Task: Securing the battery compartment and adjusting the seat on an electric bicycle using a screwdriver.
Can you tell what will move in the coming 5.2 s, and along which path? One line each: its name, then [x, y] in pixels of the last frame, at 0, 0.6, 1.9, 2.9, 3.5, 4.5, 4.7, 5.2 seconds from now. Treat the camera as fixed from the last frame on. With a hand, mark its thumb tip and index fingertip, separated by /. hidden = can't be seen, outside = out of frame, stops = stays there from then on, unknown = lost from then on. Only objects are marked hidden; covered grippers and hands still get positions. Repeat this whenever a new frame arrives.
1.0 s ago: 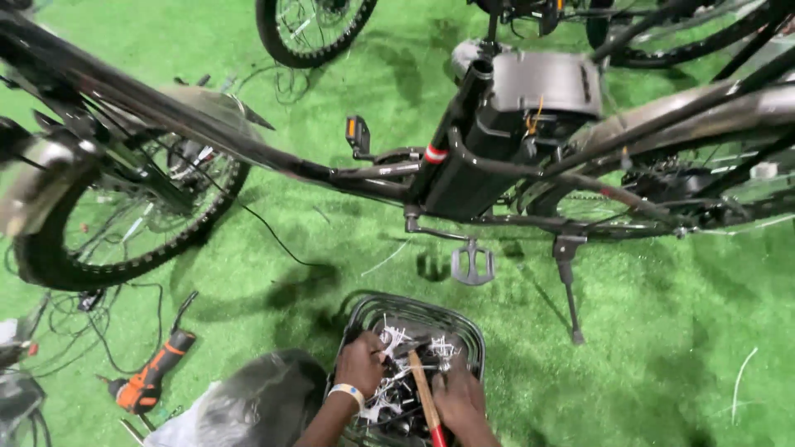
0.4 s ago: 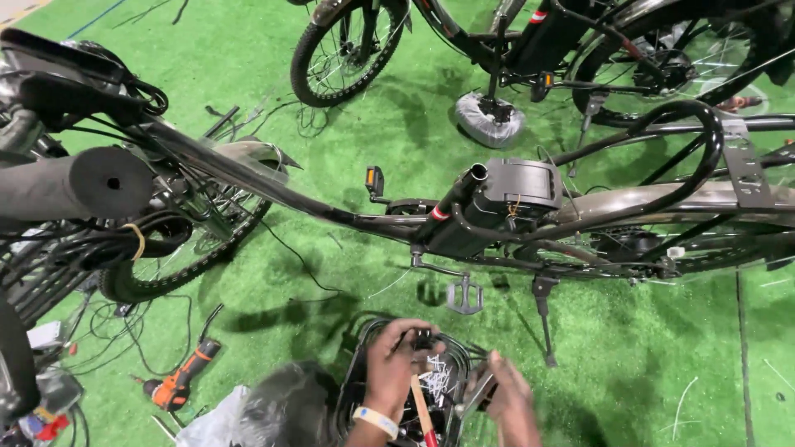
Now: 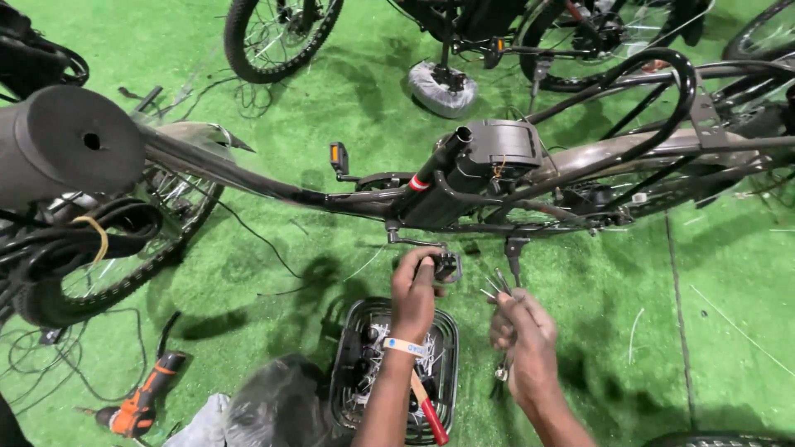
black seat post clamp: [442, 266] [430, 314] [434, 343] [465, 328] [476, 343] [441, 327] [437, 328] [429, 306]
hex key set on a ring: [504, 335] [508, 377] [499, 431] [518, 358] [509, 335] [483, 346] [474, 344] [486, 356]
left hand: [430, 262]/[442, 254] [423, 302]/[434, 296] [434, 320]/[444, 345] [488, 325]/[481, 324] [505, 355]/[495, 345] [445, 340]/[446, 339] [444, 333]/[448, 324] [413, 281]/[433, 289]
right hand: [504, 300]/[498, 306] [500, 329]/[490, 332] [466, 364]/[475, 384] [574, 294]/[553, 342] [529, 294]/[509, 329] [453, 334]/[454, 333] [447, 342]/[454, 339] [480, 310]/[468, 326]

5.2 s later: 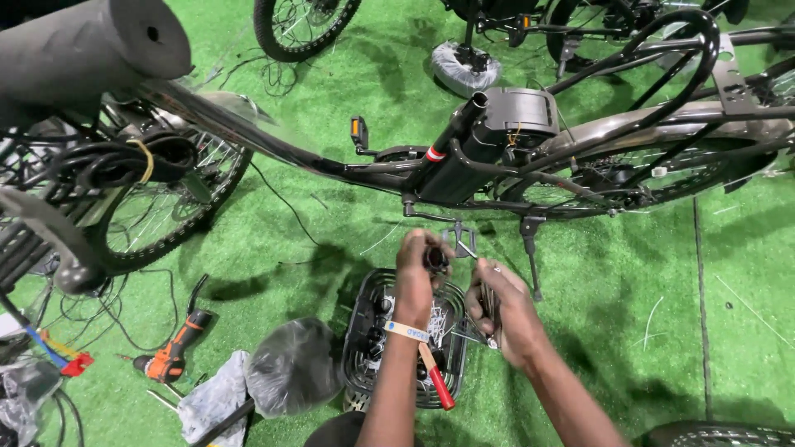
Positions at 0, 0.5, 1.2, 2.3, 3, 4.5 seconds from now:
hex key set on a ring: [487, 305] [506, 323] [481, 342] [469, 300] [480, 306] [472, 322]
left hand: [420, 233]/[440, 243] [421, 234]/[452, 249] [418, 230]/[452, 254] [421, 230]/[433, 259] [413, 236]/[432, 251] [434, 234]/[459, 251]
right hand: [483, 262]/[471, 278] [493, 280]/[489, 298] [465, 294]/[468, 309] [481, 284]/[463, 327] [460, 309]/[478, 294] [476, 291]/[456, 308]

